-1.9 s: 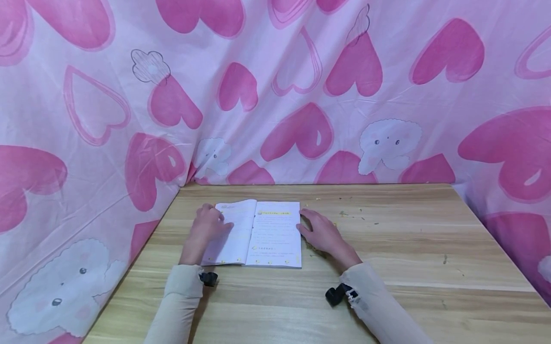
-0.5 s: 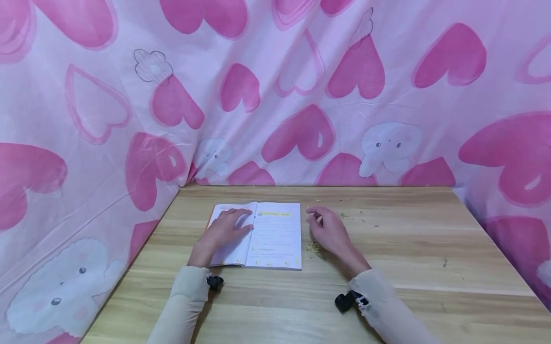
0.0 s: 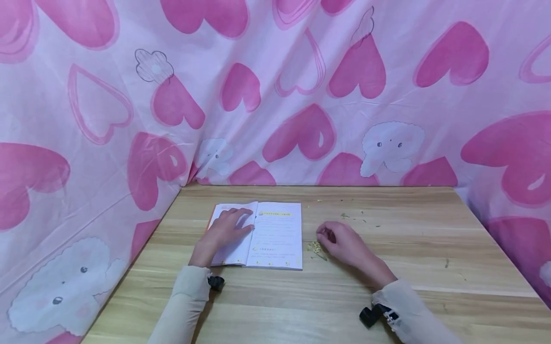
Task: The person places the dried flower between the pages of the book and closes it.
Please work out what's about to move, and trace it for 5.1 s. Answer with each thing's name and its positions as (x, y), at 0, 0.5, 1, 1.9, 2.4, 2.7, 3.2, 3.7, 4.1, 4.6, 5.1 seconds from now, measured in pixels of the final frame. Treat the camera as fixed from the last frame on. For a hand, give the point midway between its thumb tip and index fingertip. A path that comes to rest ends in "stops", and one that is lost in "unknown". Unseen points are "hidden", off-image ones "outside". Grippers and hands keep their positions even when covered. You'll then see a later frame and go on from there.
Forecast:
dried sprig of tiny yellow flowers: (315, 247) (315, 247) (314, 246) (314, 241) (309, 235) (303, 233) (286, 227) (275, 219) (276, 221) stops
right hand: (318, 238) (325, 256) (329, 253) (330, 248) (326, 246) (317, 244) (299, 241) (285, 230) (285, 230) (285, 231) (296, 219)

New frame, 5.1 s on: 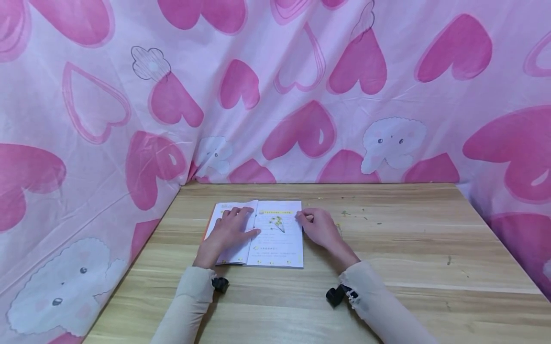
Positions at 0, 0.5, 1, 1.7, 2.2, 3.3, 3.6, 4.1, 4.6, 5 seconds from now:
left hand: (256, 221) (254, 220) (268, 227) (296, 258) (297, 251) (285, 231) (282, 221) (268, 208) (252, 199) (241, 202)

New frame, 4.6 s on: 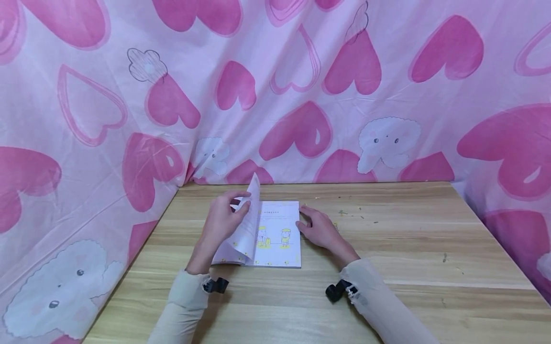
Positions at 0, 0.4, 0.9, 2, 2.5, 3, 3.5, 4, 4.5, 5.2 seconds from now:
left hand: (249, 199) (239, 202) (229, 212) (232, 221) (253, 224) stops
right hand: (299, 216) (298, 216) (299, 216) (298, 216) (299, 216) (298, 217) (304, 218) (332, 225) (342, 235) (342, 234)

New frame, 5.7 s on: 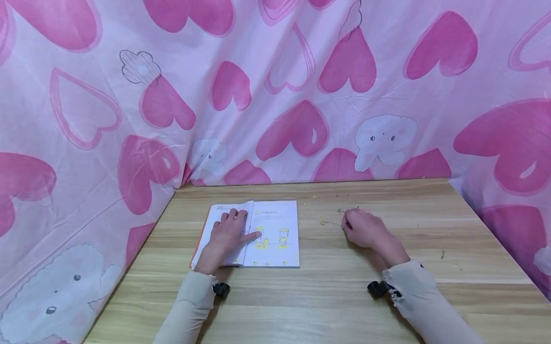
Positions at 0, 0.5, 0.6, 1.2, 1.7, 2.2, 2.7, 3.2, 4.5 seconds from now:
single dried yellow flower on thin stem: (325, 222) (321, 219) (320, 218) (309, 217) (295, 217) (279, 218) (267, 214) (266, 212) (265, 219)
left hand: (253, 225) (252, 224) (253, 225) (253, 225) (253, 225) (253, 224) (253, 224) (253, 225) (240, 220)
right hand: (346, 229) (345, 228) (344, 227) (330, 225) (315, 225) (300, 226) (286, 224) (282, 225) (290, 220)

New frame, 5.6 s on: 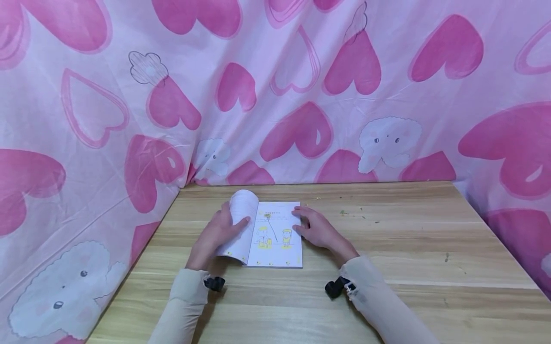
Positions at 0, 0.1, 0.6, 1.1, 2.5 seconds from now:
orange-covered paperback book: (254, 233) (255, 233) (260, 233) (266, 232) (272, 233)
left hand: (236, 211) (237, 209) (247, 204) (256, 201) (303, 234)

